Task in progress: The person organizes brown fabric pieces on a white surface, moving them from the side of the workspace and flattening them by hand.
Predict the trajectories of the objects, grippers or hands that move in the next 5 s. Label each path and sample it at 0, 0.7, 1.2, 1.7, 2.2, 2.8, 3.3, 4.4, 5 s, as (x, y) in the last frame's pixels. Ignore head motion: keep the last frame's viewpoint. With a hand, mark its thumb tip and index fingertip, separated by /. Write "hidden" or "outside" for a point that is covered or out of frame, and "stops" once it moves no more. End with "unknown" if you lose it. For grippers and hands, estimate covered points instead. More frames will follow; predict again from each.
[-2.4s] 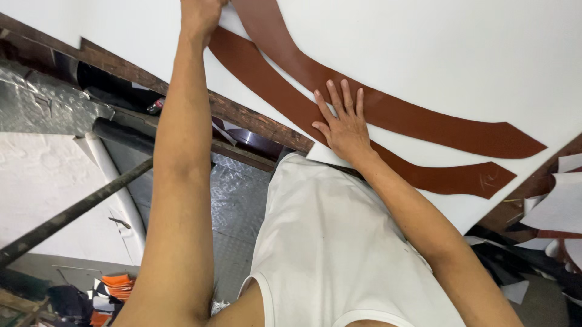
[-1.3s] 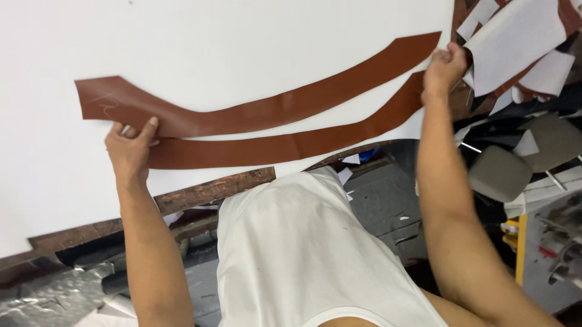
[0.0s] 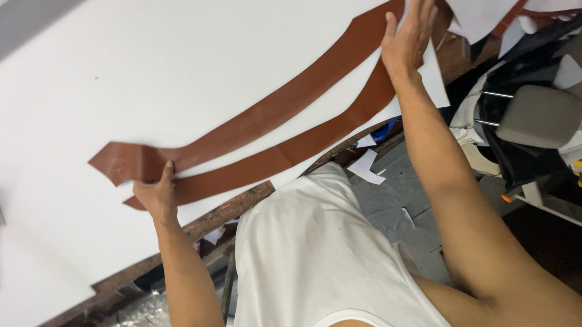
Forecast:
curved brown strip with flared end: (268, 114) (266, 97) (250, 112) (272, 127) stops
narrow bent brown strip: (282, 156) (295, 153) stops
large folded white-backed brown piece: (482, 14) (482, 14) (482, 14) (482, 14) (482, 14) (482, 14) (482, 14) outside outside
left hand: (171, 164)/(155, 165) (129, 160)/(94, 157) (124, 152)/(77, 156) (144, 155)/(127, 139) (155, 168)/(137, 153) (226, 168)/(208, 155) (233, 165)/(214, 153) stops
right hand: (388, 18)/outside (225, 148)/(210, 121) (186, 179)/(162, 153) (258, 158)/(249, 129) (360, 89)/(372, 59) (384, 84)/(399, 56) (438, 38)/(449, 11) (441, 17)/outside outside

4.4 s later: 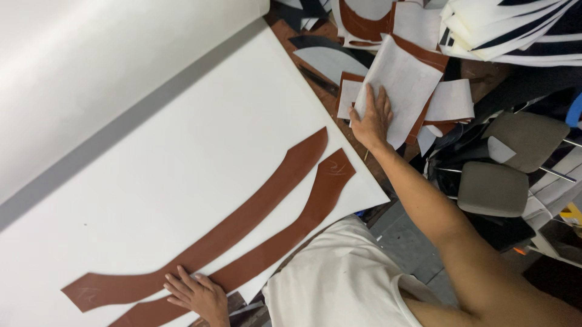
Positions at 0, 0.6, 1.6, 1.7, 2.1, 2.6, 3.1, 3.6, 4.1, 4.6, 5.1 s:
wide straight-edged brown piece with narrow tail: (452, 100) (452, 100) (452, 100) (452, 100) (452, 100) (452, 100) (450, 91) (450, 110) (450, 110) (450, 96) (477, 83)
large folded white-backed brown piece: (403, 86) (398, 88) (398, 88) (398, 88) (398, 88) (398, 88) (398, 88) (398, 99) (392, 103) stops
stack of white and black cut pieces: (509, 29) (509, 29) (494, 32) (494, 32) (503, 45) (503, 45) hidden hidden hidden hidden hidden
right hand: (350, 112)/(369, 85) (460, 52)/(477, 64) (532, 33)/(502, 29) (530, 34)/(500, 30) (402, 87)/(404, 81) (359, 105)/(373, 82) (457, 93)/(459, 93) (360, 114)/(361, 108) (365, 119)/(366, 114) (452, 97)/(447, 95) (537, 76)/(537, 66)

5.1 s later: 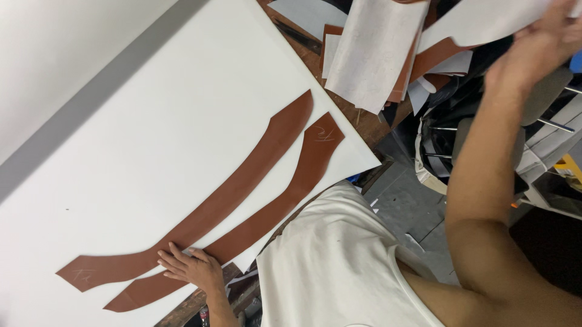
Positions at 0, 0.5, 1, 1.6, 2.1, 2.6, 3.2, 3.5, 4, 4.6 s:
wide straight-edged brown piece with narrow tail: (482, 23) (497, 12) (282, 143) (213, 230) (231, 205) (226, 204) (242, 202) (198, 181) (183, 162) (163, 173)
left hand: (191, 250)/(170, 245) (193, 248)/(171, 244) (246, 207)/(206, 190) (222, 224)/(235, 200) (275, 234)/(248, 199) (276, 226)/(270, 220) (251, 248)/(259, 242) (125, 262)/(127, 262) (111, 240)/(106, 244) (108, 247)/(107, 248)
right hand: (555, 11)/outside outside (310, 119)/(309, 116) (260, 224)/(230, 183) (252, 194)/(245, 178) (247, 225)/(238, 203) (252, 205)/(239, 190) (274, 114)/(268, 107) (269, 65)/(268, 60) (254, 56)/(256, 55)

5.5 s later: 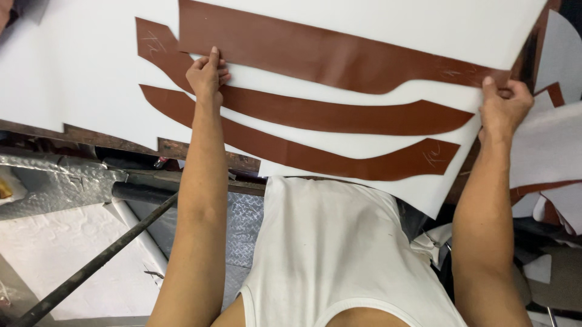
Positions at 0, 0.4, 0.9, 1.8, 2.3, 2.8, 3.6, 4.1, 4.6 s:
narrow bent brown strip: (296, 154) (296, 154) (296, 154) (296, 154) (314, 157) (311, 156) (320, 155) (309, 172) (309, 172)
wide straight-edged brown piece with narrow tail: (327, 56) (334, 47) (368, 86) (368, 86) (368, 86) (368, 86) (368, 86) (346, 91) (367, 83)
large folded white-backed brown piece: (548, 145) (548, 145) (548, 145) (548, 145) (548, 145) (548, 145) (548, 145) (548, 145) outside
left hand: (217, 48)/(218, 59) (265, 49)/(264, 57) (324, 183)/(328, 166) (322, 181)/(324, 161) (363, 193)/(378, 176) (376, 201)/(396, 186) (377, 199)/(395, 182) (338, 119)/(341, 94) (355, 85)/(364, 55)
right hand: (489, 82)/(491, 86) (453, 72)/(453, 71) (439, 180)/(438, 178) (459, 185)/(460, 184) (458, 169)/(470, 171) (462, 160)/(472, 161) (479, 168)/(486, 172) (453, 154)/(456, 151) (504, 146)/(545, 151)

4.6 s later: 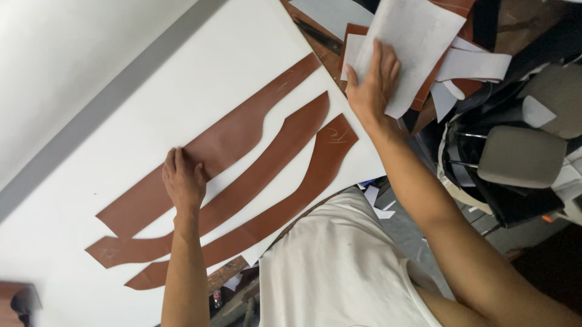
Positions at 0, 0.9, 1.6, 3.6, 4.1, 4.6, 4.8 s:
wide straight-edged brown piece with narrow tail: (218, 145) (225, 117) outside hidden hidden hidden hidden
large folded white-backed brown piece: (409, 45) (458, 71) (436, 74) outside stops
long white-backed brown strip: hidden hidden hidden (445, 54) (426, 34) outside (297, 108)
left hand: (202, 166)/(180, 149) (192, 132)/(185, 133) outside (308, 166)/(307, 158) (312, 159)/(312, 150) (333, 139)/(305, 113) (311, 142)/(284, 102)
right hand: (349, 72)/(376, 44) (484, 64)/(490, 48) (436, 92)/(460, 65) (388, 33)/outside (424, 66)/(433, 57) (381, 13)/outside (308, 101)/(278, 45)

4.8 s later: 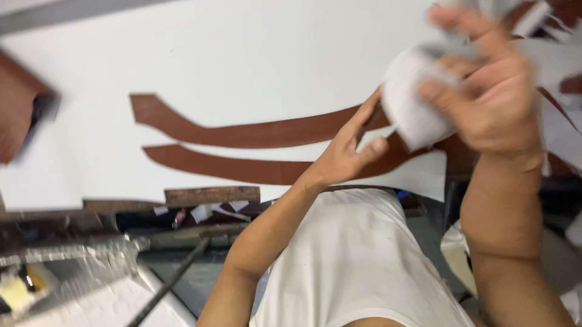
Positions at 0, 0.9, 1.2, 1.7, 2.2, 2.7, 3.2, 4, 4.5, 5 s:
long white-backed brown strip: (423, 95) (179, 59) (245, 40) hidden hidden hidden hidden hidden hidden hidden
broad long curved brown strip: hidden hidden hidden (423, 123) (340, 57) (255, 27) (263, 43) stops
slender brown strip with pointed end: hidden hidden hidden hidden hidden outside outside (399, 119) (332, 120) (243, 76)
left hand: (383, 140)/(381, 87) (37, 64)/(25, 51) (139, 55)/(125, 33) (337, 96)/(414, 97) outside (87, 28)/(91, 25) (221, 87)/(204, 67) (403, 152)/(406, 132) (203, 143)/(230, 107) (133, 89)/(126, 85)
right hand: (418, 100)/(436, 27) (411, 48)/(411, 35) (315, 89)/outside (463, 122)/(468, 112) (473, 72)/(471, 66) outside (579, 115)/outside (437, 99)/(441, 94) (386, 105)/(382, 80) (401, 63)/(422, 29)

